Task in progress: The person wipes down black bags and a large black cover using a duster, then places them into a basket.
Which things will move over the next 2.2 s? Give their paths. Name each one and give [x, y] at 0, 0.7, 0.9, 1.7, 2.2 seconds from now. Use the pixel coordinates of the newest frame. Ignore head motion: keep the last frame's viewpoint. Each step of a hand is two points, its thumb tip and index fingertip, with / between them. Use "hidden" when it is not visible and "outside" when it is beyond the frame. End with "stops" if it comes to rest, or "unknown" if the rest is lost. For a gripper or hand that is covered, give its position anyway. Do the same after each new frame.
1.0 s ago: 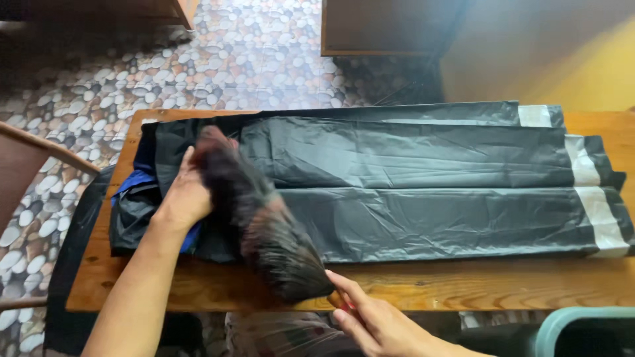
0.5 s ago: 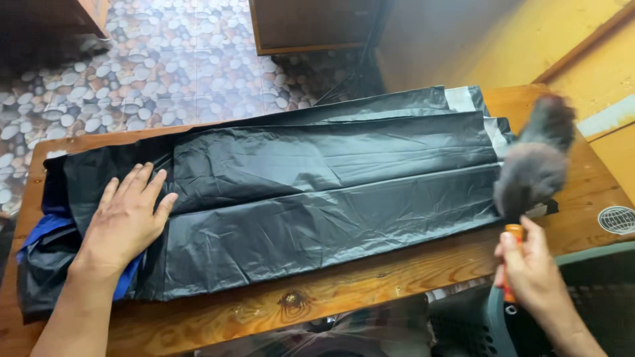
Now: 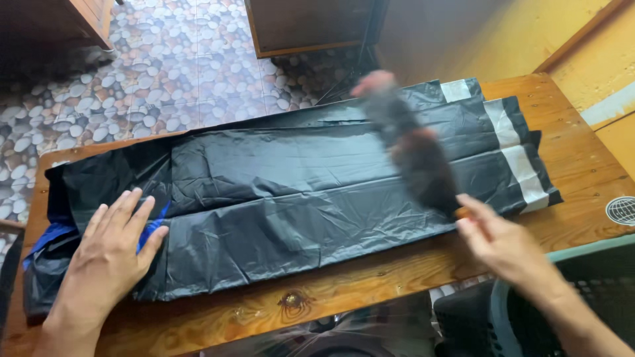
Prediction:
feather duster with orange handle: [419, 159] [544, 111] [511, 117] stops
large black cover with silver stripe and blue trim: [296, 190] [296, 190] [296, 190] [274, 201] [274, 204]
left hand: [165, 236]/[151, 199] [166, 304]/[173, 259] [159, 303]/[175, 259] [141, 286]/[165, 254] [133, 283]/[160, 252]
right hand: [465, 229]/[461, 201] [563, 166]/[581, 146] [526, 203]/[536, 153] [458, 219]/[430, 196] [435, 229]/[404, 197]

